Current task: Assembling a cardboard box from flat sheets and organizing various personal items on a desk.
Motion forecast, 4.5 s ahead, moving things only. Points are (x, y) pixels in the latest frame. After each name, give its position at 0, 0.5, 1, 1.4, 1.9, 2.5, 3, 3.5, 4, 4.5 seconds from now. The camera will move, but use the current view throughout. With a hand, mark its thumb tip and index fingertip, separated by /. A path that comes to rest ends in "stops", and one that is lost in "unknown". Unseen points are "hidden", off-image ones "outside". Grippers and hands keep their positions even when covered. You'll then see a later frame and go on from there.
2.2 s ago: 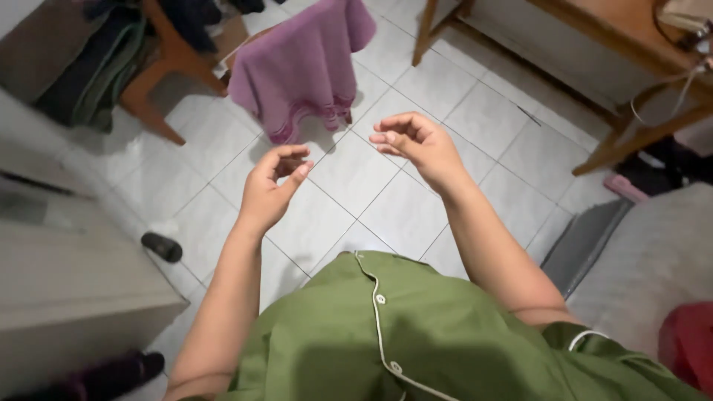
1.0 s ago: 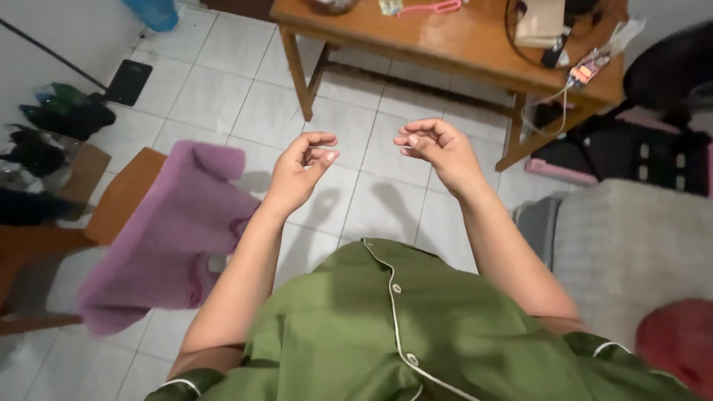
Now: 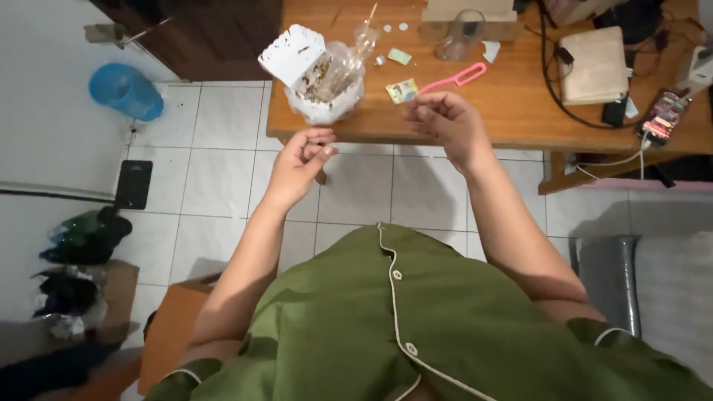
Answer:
white lotion bottle: hidden outside outside outside outside (383, 12) outside outside (295, 117) (254, 216)
white pump dispenser with tube: hidden hidden outside outside outside (355, 32) outside outside (271, 64) (251, 170)
left hand: (329, 150)/(329, 135) (366, 68)/(365, 52) outside outside outside outside outside outside (340, 143)/(269, 128) (290, 218)/(246, 222)
right hand: (423, 113)/(418, 105) (433, 29)/(428, 25) (410, 7)/(412, 0) outside outside (404, 13)/outside outside (382, 19)/outside (281, 75)/(272, 68) (266, 193)/(227, 182)

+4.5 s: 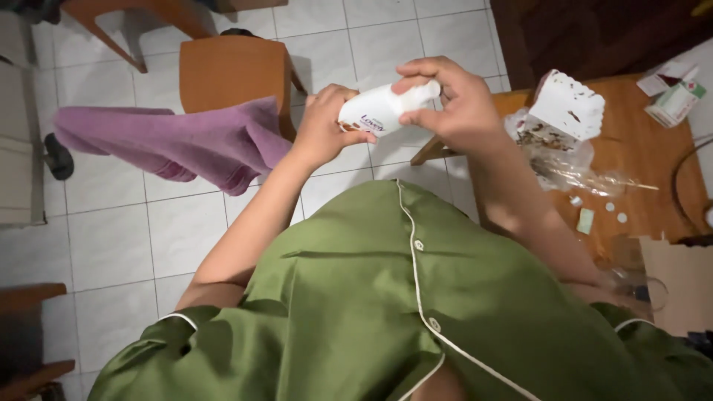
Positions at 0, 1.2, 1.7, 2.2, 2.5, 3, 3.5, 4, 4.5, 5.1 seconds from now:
white lotion bottle: (374, 110) (312, 114) (311, 117) (315, 108) (321, 108) (337, 110) (349, 126) (370, 121) (440, 115) (571, 85)
white pump dispenser with tube: (423, 94) (563, 75) (538, 94) (536, 98) (490, 110) (449, 105) (410, 115) (432, 114) (513, 148) (594, 167)
left hand: (378, 147)/(363, 102) (318, 111)/(308, 98) (318, 118)/(306, 97) (323, 121)/(309, 93) (323, 119)/(313, 93) (335, 127)/(330, 97) (349, 153)/(347, 115) (362, 142)/(359, 108) (441, 125)/(465, 114) (552, 110)/(520, 41)
right hand: (402, 117)/(406, 72) (564, 102)/(589, 62) (532, 116)/(567, 77) (511, 122)/(561, 78) (473, 127)/(504, 93) (421, 126)/(444, 92) (389, 130)/(402, 109) (420, 132)/(428, 115) (511, 136)/(510, 139) (570, 169)/(597, 157)

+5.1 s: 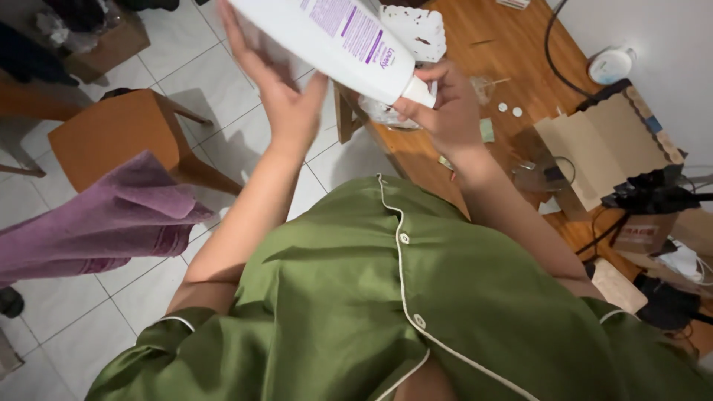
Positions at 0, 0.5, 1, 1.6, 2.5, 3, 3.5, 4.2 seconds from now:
white lotion bottle: (329, 33) (343, 44) (329, 41) (310, 50) (399, 100) (407, 118) (321, 129) (155, 324)
white pump dispenser with tube: (420, 92) (436, 97) (426, 88) (407, 96) (363, 156) (379, 160) hidden hidden
left hand: (329, 65)/(245, 16) (351, 53)/(351, 20) (309, 37)/(317, 23) (271, 36)/(284, 16) (400, 135)/(393, 90) (405, 152)/(397, 95) (324, 188)/(296, 163) (197, 346)/(159, 339)
right hand: (399, 105)/(416, 83) (443, 74)/(425, 86) (413, 88)/(409, 85) (400, 92)/(392, 93) (396, 146)/(425, 83) (413, 149)/(436, 91) (340, 150)/(329, 92) (186, 334)/(136, 302)

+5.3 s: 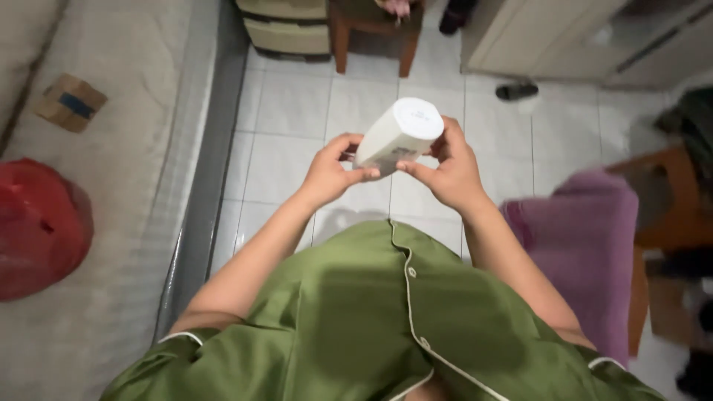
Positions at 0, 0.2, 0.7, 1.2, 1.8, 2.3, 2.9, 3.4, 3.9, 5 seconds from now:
white lotion bottle: (397, 136) (424, 101) (417, 46) outside outside outside outside outside outside outside
left hand: (378, 177)/(371, 148) (404, 144)/(394, 117) (403, 88)/(389, 64) (304, 29)/(288, 8) outside outside outside unknown
right hand: (401, 168)/(422, 122) (430, 129)/(446, 82) (429, 66)/(434, 22) outside outside outside outside unknown

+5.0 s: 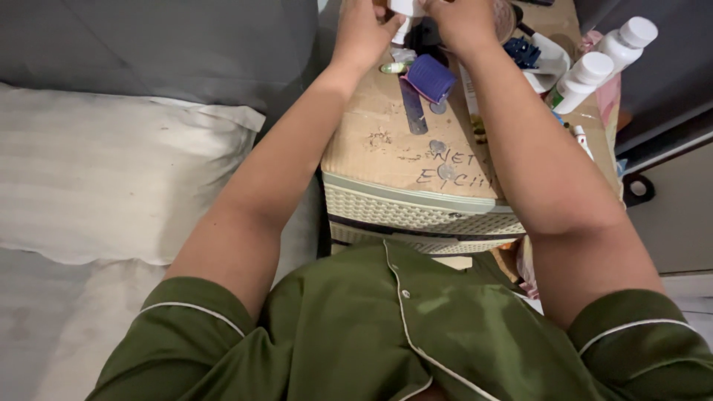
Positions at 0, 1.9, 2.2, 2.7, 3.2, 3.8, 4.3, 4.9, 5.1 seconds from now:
left hand: (401, 16)/(385, 3) (438, 73)/(447, 69) (576, 207)/(581, 208) outside outside outside outside outside outside
right hand: outside (539, 108)/(538, 105) (667, 218)/(668, 221) outside outside outside outside outside outside

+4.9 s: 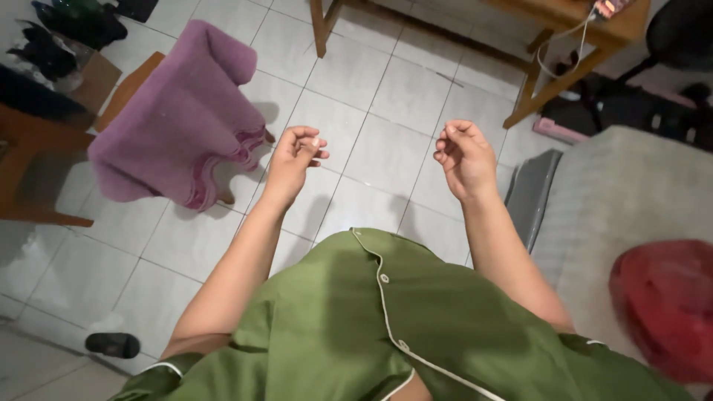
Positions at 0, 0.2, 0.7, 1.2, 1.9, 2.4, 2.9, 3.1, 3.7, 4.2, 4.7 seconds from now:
left hand: (314, 143)/(315, 135) (338, 112)/(337, 106) (361, 41)/(361, 40) outside outside outside outside outside outside outside outside
right hand: (453, 129)/(452, 128) (477, 99)/(476, 97) (512, 54)/(511, 53) outside outside outside outside outside outside outside outside

